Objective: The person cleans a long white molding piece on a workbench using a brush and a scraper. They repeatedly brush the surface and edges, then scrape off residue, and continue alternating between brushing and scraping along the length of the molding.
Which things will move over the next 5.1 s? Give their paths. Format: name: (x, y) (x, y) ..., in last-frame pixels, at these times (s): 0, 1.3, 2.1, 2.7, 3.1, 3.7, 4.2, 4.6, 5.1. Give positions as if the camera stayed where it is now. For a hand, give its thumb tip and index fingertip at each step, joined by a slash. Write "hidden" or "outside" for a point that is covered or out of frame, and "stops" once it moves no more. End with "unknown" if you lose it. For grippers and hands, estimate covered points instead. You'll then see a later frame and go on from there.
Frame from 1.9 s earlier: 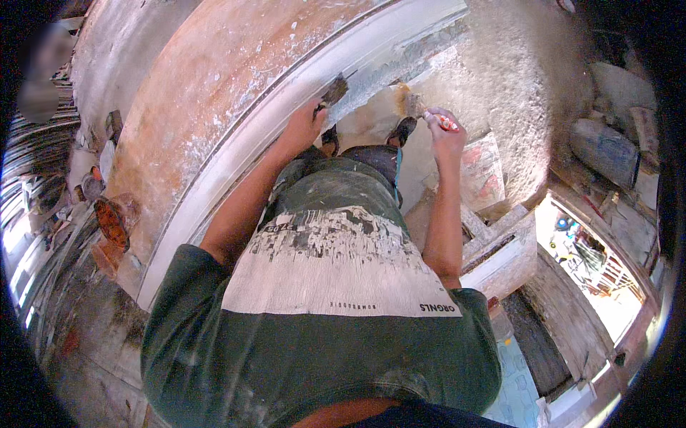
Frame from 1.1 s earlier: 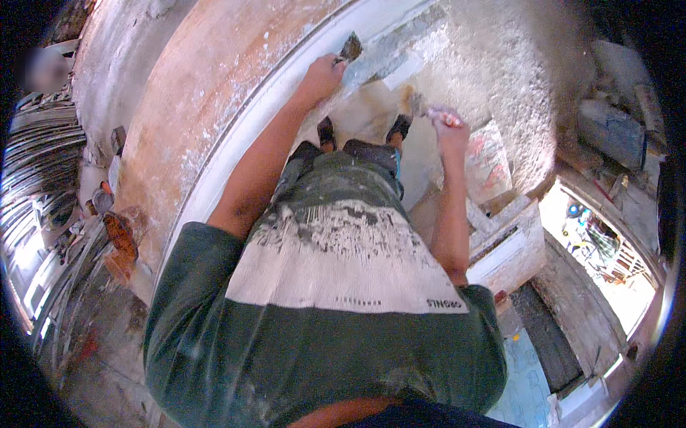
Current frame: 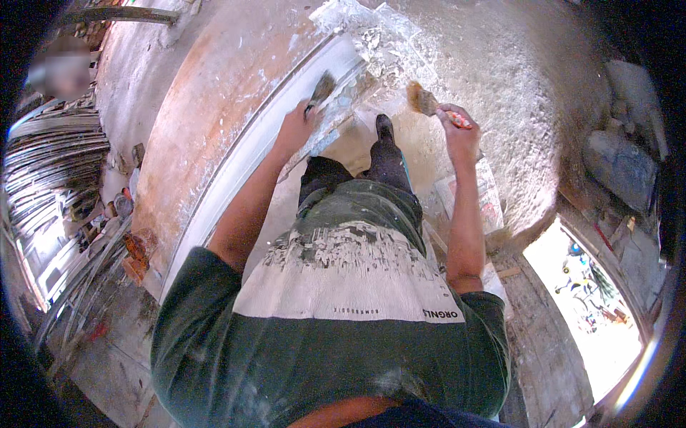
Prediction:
metal scraper with yellow-black handle: (319, 93) (277, 102) (286, 89) (356, 66) (353, 66) (340, 84) (318, 95) (303, 109) (325, 93)
paintbrush with red-tipped handle: (433, 106) (308, 66) (284, 71) stops
left hand: (315, 111)/(311, 104) (290, 110)/(290, 106) (308, 93)/(293, 86) (315, 168)/(311, 161) (321, 151)/(319, 143) (319, 146)/(319, 138) (319, 138)/(322, 130) (326, 113)/(323, 114) (312, 137)/(317, 132)
right hand: (441, 113)/(443, 108) (312, 61)/(309, 58) (301, 97)/(299, 94) (369, 53)/(359, 55) (366, 55)/(356, 56) (353, 80)/(345, 77) (335, 93)/(333, 84) (319, 105)/(317, 99) (336, 88)/(323, 89)

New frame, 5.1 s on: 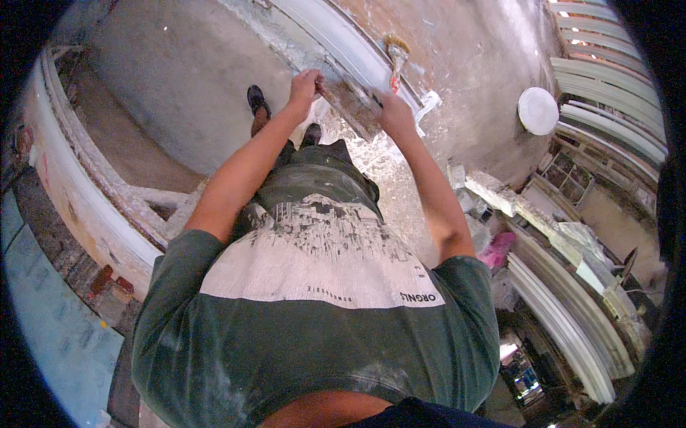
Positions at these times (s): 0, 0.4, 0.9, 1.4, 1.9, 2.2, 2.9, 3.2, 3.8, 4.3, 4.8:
metal scraper with yellow-black handle: (368, 93) (344, 72) (337, 66) (349, 71) (400, 143) (389, 127) (345, 80) (318, 55) (262, 50) (168, 44) (118, 59)
paintbrush with red-tipped handle: (397, 60) (397, 60) (397, 60) (397, 60) (397, 60) (397, 60) (397, 60) (397, 60) (409, 63) outside outside
left hand: (317, 73)/(322, 78) (296, 72)/(300, 74) (295, 67)/(299, 70) (292, 71)/(295, 74) (276, 72)/(280, 75) (313, 62)/(317, 66) (434, 109)/(428, 95) (309, 56)/(308, 59) (268, 49)/(272, 56) (173, 41)/(179, 39) (120, 53)/(124, 54)
right hand: (373, 104)/(371, 91) (368, 94)/(363, 81) (357, 81)/(354, 72) (350, 85)/(355, 78) (406, 152)/(404, 138) (394, 136)/(394, 125) (363, 116)/(367, 104) (338, 73)/(333, 61) (402, 81)/(408, 74) outside outside

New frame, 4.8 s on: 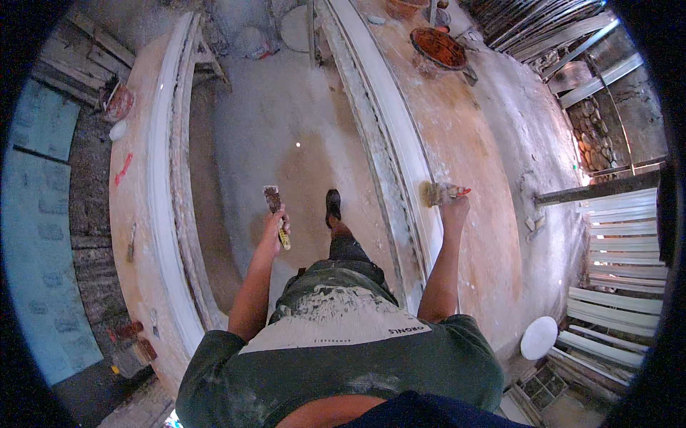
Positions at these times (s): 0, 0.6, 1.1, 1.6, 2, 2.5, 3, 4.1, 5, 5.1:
metal scraper with yellow-black handle: (277, 210) (278, 87) (278, 40) (271, 10) (290, 7) (322, 13) (335, 26) (397, 64) (417, 137) (419, 138)
paintbrush with red-tipped handle: (443, 194) (378, 72) (349, 25) outside (352, 1) (370, 31) (435, 145) (456, 207) (451, 273) (458, 288)
left hand: (283, 209)/(285, 209) (284, 87)/(285, 89) (283, 41)/(283, 44) (273, 12)/(274, 14) (293, 9)/(294, 12) (317, 17)/(317, 18) (333, 30)/(333, 31) (391, 68)/(394, 68) (410, 139)/(412, 142) (411, 138)/(413, 142)
right hand: (443, 187)/(445, 188) (379, 71)/(381, 70) (350, 28)/(352, 27) outside (353, 0)/(354, 5) (371, 36)/(372, 38) (435, 135)/(432, 145) (449, 196)/(449, 201) (453, 275)/(450, 274) (456, 278)/(452, 278)

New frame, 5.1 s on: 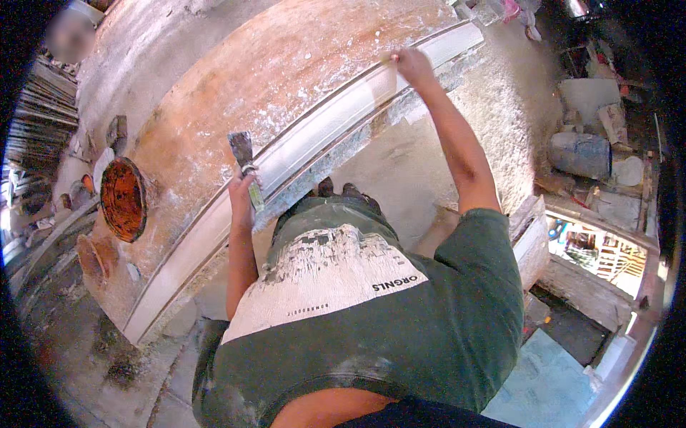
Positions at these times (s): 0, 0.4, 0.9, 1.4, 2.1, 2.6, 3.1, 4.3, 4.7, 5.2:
metal scraper with yellow-black handle: (245, 164) (250, 132) (364, 64) (374, 71) (352, 100) (281, 200) (211, 267) (134, 249) stops
paintbrush with red-tipped handle: (392, 58) (350, 126) (419, 46) (444, 62) (462, 14) (272, 129) (212, 268) (122, 212) stops
long white plaster molding: (287, 152) (287, 152) (287, 152) (287, 152) (287, 152) (287, 152) (287, 152) (287, 152) (287, 152) (149, 302)
left hand: (252, 173)/(253, 167) (256, 141)/(258, 137) (366, 72)/(365, 73) (380, 79)/(378, 80) (363, 109)/(361, 106) (297, 204)/(282, 206) (231, 271)/(217, 270) (142, 331)/(138, 329) (136, 325)/(135, 323) (134, 329)/(137, 328)
right hand: (382, 62)/(381, 65) (355, 129)/(351, 125) (403, 47)/(403, 52) (447, 67)/(444, 64) (461, 13)/(458, 11) (273, 133)/(274, 132) (221, 271)/(212, 259) (144, 258)/(139, 251) (144, 282)/(141, 276) (151, 292)/(150, 286)

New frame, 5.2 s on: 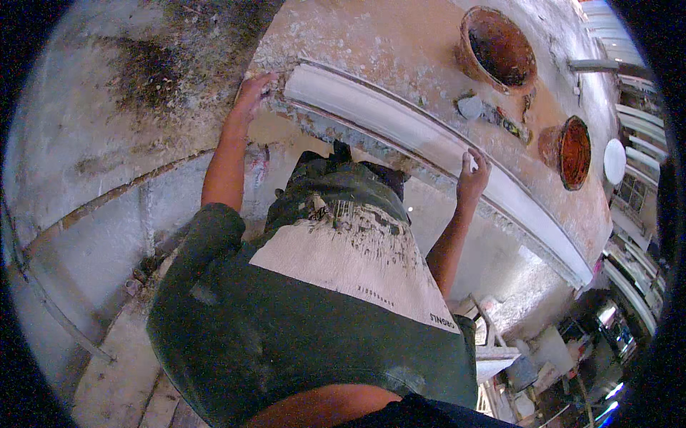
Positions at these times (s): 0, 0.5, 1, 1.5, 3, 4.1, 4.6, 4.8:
long white plaster molding: (466, 164) (469, 168) (477, 172) (482, 175) (526, 201) (532, 212) (525, 225) (526, 218)
left hand: (271, 76)/(273, 83) (266, 79)/(273, 83) (262, 72)/(257, 63) (253, 66)/(251, 59) (375, 94)/(365, 98) (521, 197)/(505, 184) (510, 204)/(500, 197) (515, 194)/(506, 192)
right hand: (465, 156)/(470, 152) (447, 155)/(453, 147) (435, 158)/(450, 157) (459, 166)/(452, 163) (544, 225)/(537, 222) (557, 233)/(553, 234) (553, 243)/(548, 243) (557, 234)/(550, 234)

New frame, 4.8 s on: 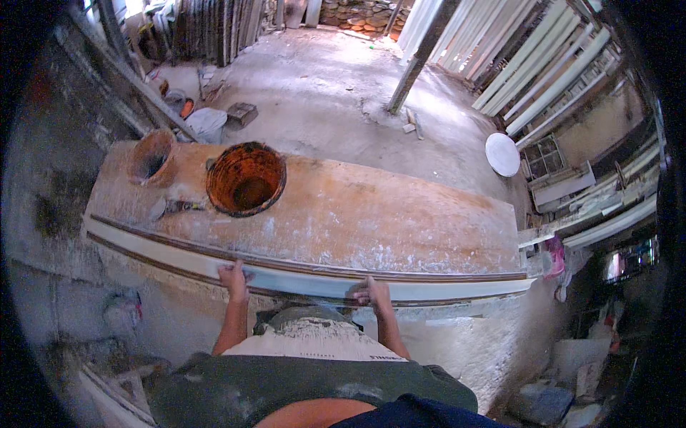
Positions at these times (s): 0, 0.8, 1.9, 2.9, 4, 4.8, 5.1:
metal scraper with yellow-black handle: (182, 205) (182, 205) (177, 198) hidden (90, 212) (101, 211) (104, 216)
long white plaster molding: (305, 284) (262, 282) (74, 223) stops
left hand: (239, 261)/(231, 264) (267, 280)/(246, 262) (153, 308)/(150, 299) (110, 271)/(110, 261) (112, 261)/(111, 243) (111, 251)/(108, 231) (110, 250)/(106, 231)
right hand: (368, 277)/(361, 283) (335, 282)/(347, 274) (197, 204)/(192, 192) (99, 194)/(99, 192) (100, 223)/(100, 212) (110, 218)/(113, 214) (116, 222)/(119, 217)

